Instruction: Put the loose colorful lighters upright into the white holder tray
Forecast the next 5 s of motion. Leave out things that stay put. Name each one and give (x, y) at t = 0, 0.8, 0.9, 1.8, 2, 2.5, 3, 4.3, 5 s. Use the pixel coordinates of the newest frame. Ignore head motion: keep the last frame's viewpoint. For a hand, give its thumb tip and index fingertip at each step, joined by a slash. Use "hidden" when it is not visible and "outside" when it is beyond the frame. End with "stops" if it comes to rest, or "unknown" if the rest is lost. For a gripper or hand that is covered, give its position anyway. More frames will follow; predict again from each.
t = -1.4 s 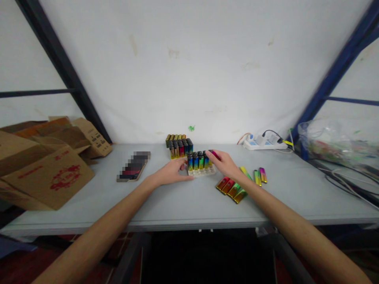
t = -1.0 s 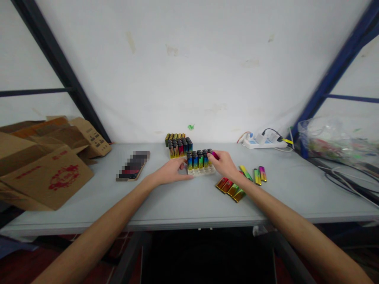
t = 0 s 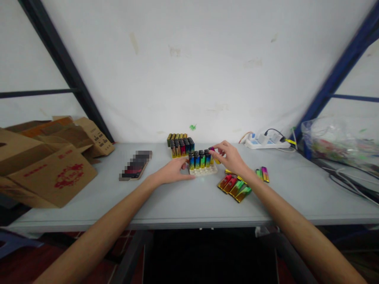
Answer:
red and gold lighter: hidden hidden hidden (221, 155) (225, 155) (221, 154) (219, 155) (193, 166) (195, 165)
right hand: (210, 151)/(211, 152) (214, 161)/(217, 164) (217, 162)/(219, 164) (221, 154)/(216, 155) (220, 155)/(218, 155) (215, 151)/(219, 162) (212, 154)/(218, 162) (194, 166)/(197, 169) (209, 154)/(216, 162)

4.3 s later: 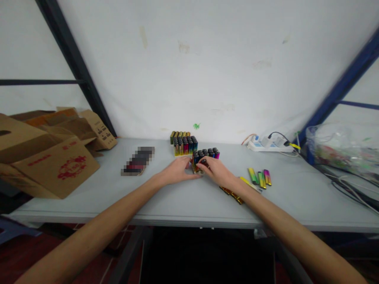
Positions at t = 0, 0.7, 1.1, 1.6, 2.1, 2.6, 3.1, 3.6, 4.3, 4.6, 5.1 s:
red and gold lighter: (226, 183) (226, 183) (226, 183) (220, 174) (220, 174) (217, 172) (222, 173) (220, 166) (220, 162) stops
red and gold lighter: (232, 186) (232, 186) (232, 186) (224, 176) (223, 180) (220, 175) (225, 184) stops
magenta and gold lighter: (268, 177) (268, 177) (261, 171) (254, 164) (244, 155) stops
green and gold lighter: (238, 190) (238, 190) (238, 190) (231, 177) (234, 178) (237, 180) stops
green and gold lighter: (238, 199) (238, 199) (238, 199) (236, 181) (240, 180) (243, 182) stops
right hand: (197, 165)/(199, 168) (213, 154)/(219, 162) (252, 178)/(250, 165) (232, 179)/(229, 167) (226, 175)/(223, 168) (223, 177)/(225, 172) (225, 176)/(223, 172) (223, 167)/(220, 164) (217, 154)/(214, 157) (219, 149)/(223, 165) (217, 150)/(219, 166)

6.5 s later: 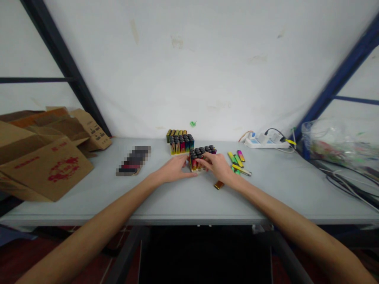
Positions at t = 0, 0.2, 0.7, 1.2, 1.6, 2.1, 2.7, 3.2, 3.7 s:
red and gold lighter: (219, 185) (219, 185) (221, 179) (214, 160) (216, 159) (219, 158) (211, 157) (206, 160) (205, 162)
right hand: (197, 162)/(202, 165) (197, 161)/(205, 165) (221, 185)/(221, 180) (214, 159)/(211, 158) (214, 153)/(216, 162) (210, 157)/(218, 165) (208, 155)/(209, 156) (208, 159)/(210, 160) (206, 161)/(212, 165)

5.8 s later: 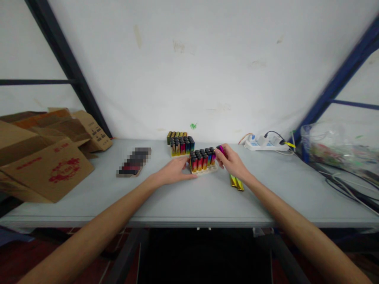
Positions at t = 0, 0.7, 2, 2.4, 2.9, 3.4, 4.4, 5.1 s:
magenta and gold lighter: (219, 157) (211, 161) stops
green and gold lighter: hidden hidden (235, 151) (229, 151) (224, 158) (220, 159) (217, 160) (216, 161)

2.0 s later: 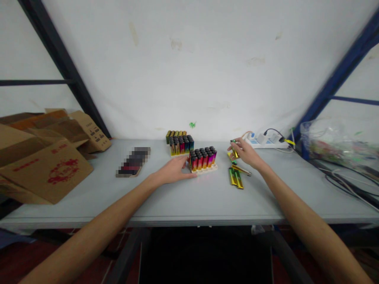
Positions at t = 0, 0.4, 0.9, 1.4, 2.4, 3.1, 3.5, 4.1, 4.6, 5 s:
green and gold lighter: (235, 149) (228, 149) (223, 156) (219, 157) (216, 159) stops
green and gold lighter: (232, 157) hidden hidden hidden hidden hidden hidden (233, 150) (228, 146) (224, 155)
right hand: (230, 144)/(231, 145) (222, 143)/(227, 156) (214, 155)/(221, 162) (215, 152)/(223, 158) (211, 157)/(220, 162) (211, 158)/(221, 163) (220, 154)/(225, 159) (230, 149)/(230, 152) (225, 144)/(226, 148) (220, 152)/(221, 160)

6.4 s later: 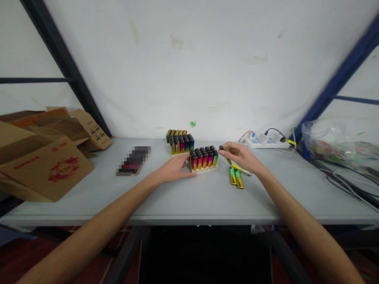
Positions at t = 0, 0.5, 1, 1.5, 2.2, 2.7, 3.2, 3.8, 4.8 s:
green and gold lighter: (226, 155) (205, 163) (196, 166) (196, 165) (193, 163) stops
green and gold lighter: (242, 170) (242, 170) (242, 170) (242, 170) (242, 164) (236, 155) (234, 152) (228, 151) (221, 154)
left hand: (197, 175)/(191, 165) (199, 175)/(192, 164) (199, 176)/(191, 165) (199, 175)/(193, 165) (194, 173)/(188, 164) (199, 173)/(194, 153) (200, 174)/(195, 151) (198, 173)/(192, 154) (196, 175)/(190, 162)
right hand: (220, 153)/(222, 156) (199, 164)/(209, 165) (194, 166)/(204, 168) (193, 169)/(202, 170) (234, 164)/(238, 164) (231, 154)/(232, 154) (229, 152)/(229, 151) (226, 153)/(221, 148) (214, 150)/(222, 163)

